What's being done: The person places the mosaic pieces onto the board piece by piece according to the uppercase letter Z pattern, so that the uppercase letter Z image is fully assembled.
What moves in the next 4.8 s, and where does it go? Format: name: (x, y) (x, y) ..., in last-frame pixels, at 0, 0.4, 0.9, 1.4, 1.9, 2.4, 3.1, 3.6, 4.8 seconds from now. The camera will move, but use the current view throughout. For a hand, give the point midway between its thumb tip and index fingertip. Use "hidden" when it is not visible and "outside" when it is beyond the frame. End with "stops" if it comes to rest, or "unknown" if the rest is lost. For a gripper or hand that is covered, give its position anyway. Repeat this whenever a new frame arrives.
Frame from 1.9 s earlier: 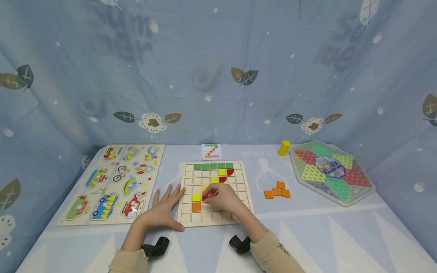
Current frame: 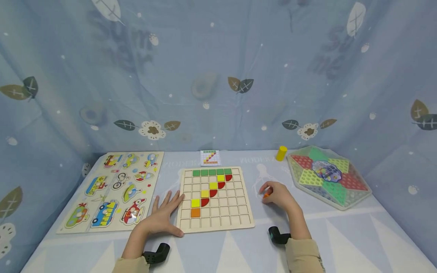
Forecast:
orange square mosaic tile: (266, 196) (247, 189) (217, 197) (205, 210) stops
orange square mosaic tile: (275, 196) (275, 196) (275, 196) (275, 196) (275, 196) (275, 196) (275, 197) (275, 198) (215, 209)
right hand: (260, 197) (243, 189) (215, 196) (203, 208) (204, 207) (232, 198) (266, 197) (270, 200) (213, 207)

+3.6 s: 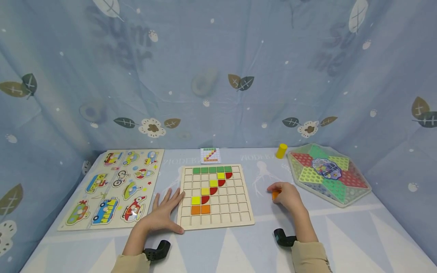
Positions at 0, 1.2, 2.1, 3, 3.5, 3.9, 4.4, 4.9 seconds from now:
orange square mosaic tile: (275, 196) (216, 207) stops
orange square mosaic tile: (279, 187) (279, 187) (279, 187) (278, 186) (256, 187) (238, 193) (225, 208) (225, 208)
right hand: (270, 198) (213, 205) (235, 193) (274, 189) (255, 187) (237, 193) (221, 205) (235, 197)

